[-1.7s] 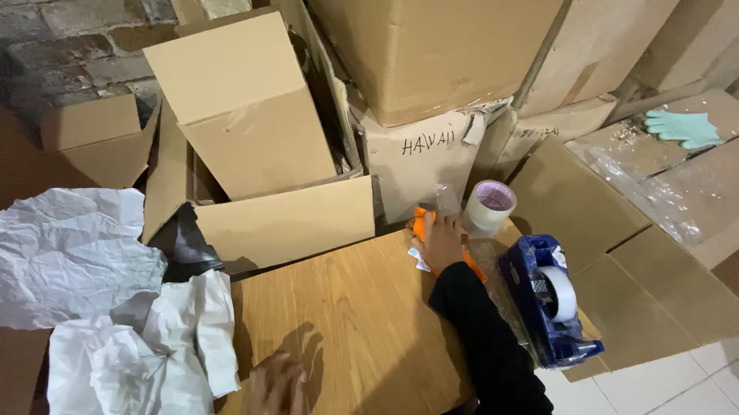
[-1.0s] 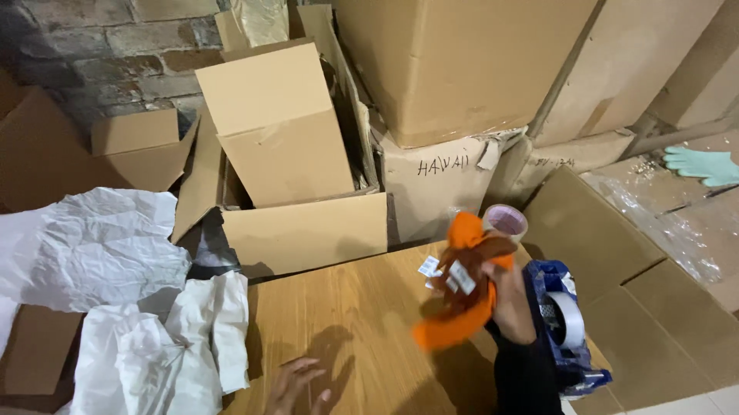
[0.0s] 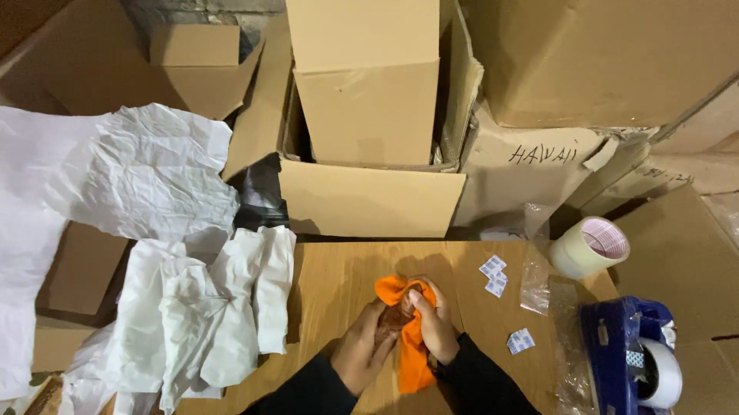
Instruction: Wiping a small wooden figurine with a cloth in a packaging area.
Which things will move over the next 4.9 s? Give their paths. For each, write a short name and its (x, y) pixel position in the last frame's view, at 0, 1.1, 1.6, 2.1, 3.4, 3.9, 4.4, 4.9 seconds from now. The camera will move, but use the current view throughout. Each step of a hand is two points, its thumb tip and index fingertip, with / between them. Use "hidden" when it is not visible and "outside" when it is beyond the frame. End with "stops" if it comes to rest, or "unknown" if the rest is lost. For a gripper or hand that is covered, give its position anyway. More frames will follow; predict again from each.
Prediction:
orange cloth: (411, 346) (415, 344) (436, 311) (418, 322) (459, 293) (433, 284) (450, 299) (466, 274)
brown wooden turtle figurine: (394, 314) (385, 317) (379, 304) (349, 284) (363, 292) (363, 293) (366, 296) (360, 296)
left hand: (395, 334)/(392, 296) (371, 333)/(380, 296) (372, 315)/(361, 296) (345, 303)/(351, 289) (355, 311)/(354, 300) (357, 311)/(354, 299) (360, 315)/(358, 301) (355, 309)/(349, 306)
right hand: (413, 291)/(408, 292) (408, 287)/(406, 290) (466, 282)/(466, 268) (425, 281)/(412, 266) (481, 259)/(468, 257) (439, 271)/(434, 257) (471, 262)/(458, 250) (494, 258)/(493, 244)

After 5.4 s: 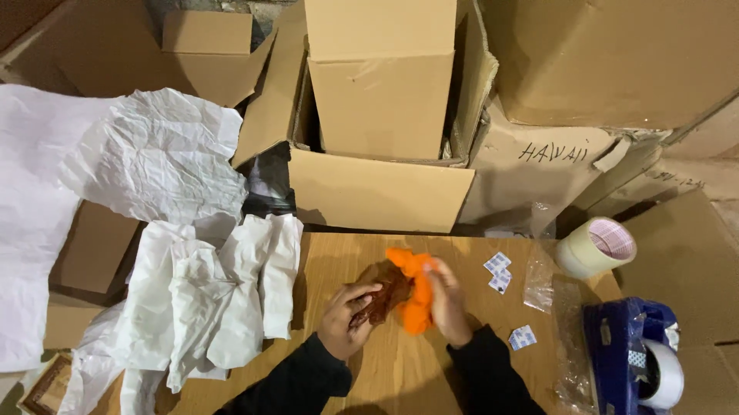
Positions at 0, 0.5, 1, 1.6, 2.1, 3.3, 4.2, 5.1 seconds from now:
orange cloth: (416, 289) (429, 288) (394, 304) (412, 329) (362, 292) (404, 332) (393, 279) (428, 321)
brown wooden turtle figurine: (380, 295) (380, 298) (372, 308) (390, 309) (353, 293) (376, 302) (379, 313) (383, 295)
left hand: (377, 309)/(376, 291) (378, 310)/(368, 294) (387, 316)/(371, 295) (396, 314)/(398, 298) (353, 285)/(365, 282) (372, 295)/(371, 288) (386, 310)/(389, 292) (352, 285)/(387, 275)
right hand: (427, 269)/(422, 261) (451, 263)/(438, 261) (399, 309)/(389, 295) (422, 272)/(419, 286) (371, 313)/(357, 285) (399, 287)/(396, 270) (391, 298)/(380, 282) (362, 331)/(369, 329)

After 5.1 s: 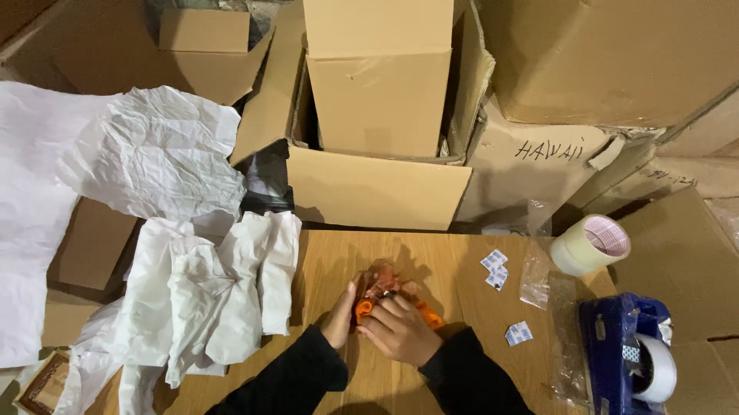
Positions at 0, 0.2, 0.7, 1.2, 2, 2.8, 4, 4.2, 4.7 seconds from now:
orange cloth: (425, 315) (400, 280) (396, 280) (383, 285) (372, 302) (383, 278) (366, 289) (389, 305) (362, 295)
brown wooden turtle figurine: (381, 288) (376, 303) (371, 302) (366, 303) (375, 289) (369, 310) (371, 270) stops
left hand: (350, 279)/(385, 269) (350, 288)/(395, 289) (349, 285)/(385, 281) (343, 287)/(386, 282) (344, 292)/(384, 271) (358, 304)/(389, 276) (325, 265)/(371, 262) (323, 266)/(345, 267) (324, 266)/(354, 260)
right hand: (360, 325)/(367, 323) (395, 287)/(396, 287) (391, 288)/(394, 290) (374, 304)/(372, 299) (360, 323)/(360, 319) (373, 301)/(376, 291) (357, 316)/(359, 308) (351, 324)/(348, 316) (355, 316)/(354, 309)

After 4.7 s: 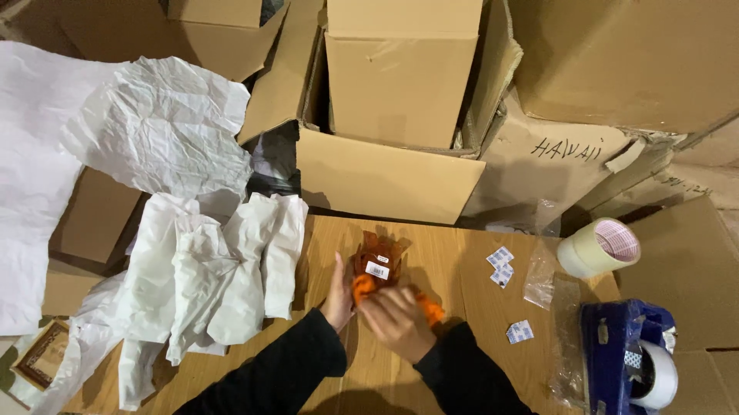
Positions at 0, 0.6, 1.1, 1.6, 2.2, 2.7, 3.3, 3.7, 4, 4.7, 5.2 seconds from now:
orange cloth: (369, 287) (367, 289) (363, 295) (382, 282) (395, 274) (413, 270) (390, 280) (398, 275) (403, 275) (377, 286) (394, 264)
brown wooden turtle figurine: (379, 262) (378, 262) (378, 263) (372, 270) (377, 279) (386, 288) (379, 299) (382, 303) (385, 304) (389, 275) (382, 300)
left hand: (333, 256)/(362, 251) (335, 252)/(379, 253) (335, 252)/(380, 250) (345, 253)/(383, 263) (361, 273)/(378, 254) (372, 288)/(390, 265) (376, 295)/(396, 272) (374, 297)/(398, 282) (370, 297)/(399, 278) (350, 285)/(389, 266) (364, 296)/(396, 274)
right hand: (361, 307)/(361, 301) (369, 301)/(369, 295) (360, 308)/(358, 302) (380, 296)/(382, 292) (395, 284)/(386, 280) (407, 273)/(407, 270) (386, 294)/(387, 294) (393, 286)/(388, 284) (392, 287)/(393, 283) (376, 308)/(369, 297) (396, 292)/(386, 280)

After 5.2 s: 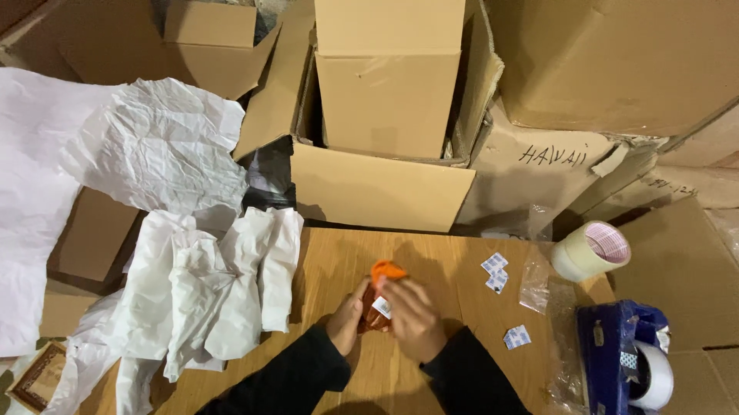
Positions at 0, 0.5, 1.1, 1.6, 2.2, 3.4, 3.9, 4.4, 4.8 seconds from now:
orange cloth: (388, 272) (394, 264) (387, 268) (388, 272) (364, 306) (380, 287) (387, 277) stops
brown wooden turtle figurine: (376, 308) (384, 307) (370, 296) (368, 296) (363, 272) (360, 282) (365, 293) stops
left hand: (358, 304)/(391, 282) (360, 306)/(395, 283) (343, 287)/(383, 275) (339, 287)/(372, 264) (321, 271)/(361, 254) (339, 280)/(355, 257) (345, 295)/(371, 264) stops
right hand: (391, 300)/(381, 289) (401, 286)/(395, 273) (392, 298)/(382, 282) (390, 299)/(381, 284) (356, 331)/(346, 324) (390, 298)/(377, 293) (391, 298)/(384, 286) (390, 304)/(383, 289) (401, 294)/(388, 280)

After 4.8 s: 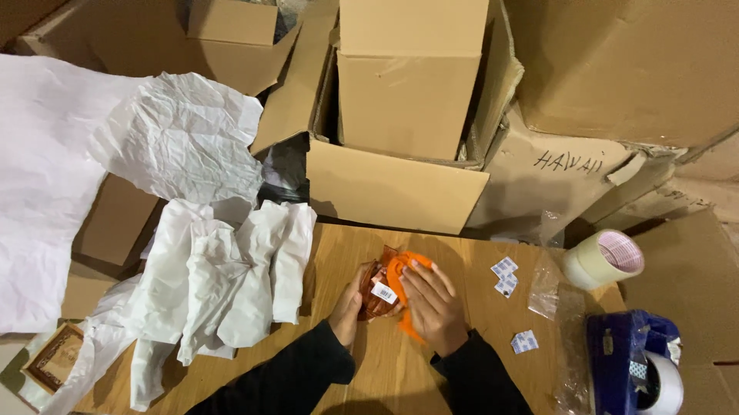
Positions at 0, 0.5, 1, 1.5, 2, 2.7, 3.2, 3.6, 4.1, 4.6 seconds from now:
orange cloth: (403, 273) (397, 271) (372, 289) (379, 285) (368, 291) (390, 282) (403, 275) (406, 276) (381, 286) (389, 288)
brown wooden turtle figurine: (380, 290) (379, 300) (392, 275) (394, 262) (381, 258) (368, 275) (380, 285) (385, 291) (380, 294) (375, 297)
left hand: (356, 294)/(385, 263) (365, 301)/(394, 271) (356, 294)/(386, 274) (349, 286)/(391, 270) (326, 263)/(381, 262) (333, 269)/(365, 256) (356, 283)/(382, 260) (366, 293)/(393, 264) (363, 295)/(393, 274) (360, 298)/(380, 264)
right hand: (412, 291)/(399, 278) (396, 301)/(391, 283) (356, 340)/(356, 306) (366, 330)/(371, 287) (360, 327)/(363, 286) (382, 309)/(389, 268) (392, 304)/(404, 262) (395, 307)/(408, 264) (369, 336)/(379, 280) (369, 321)/(385, 276)

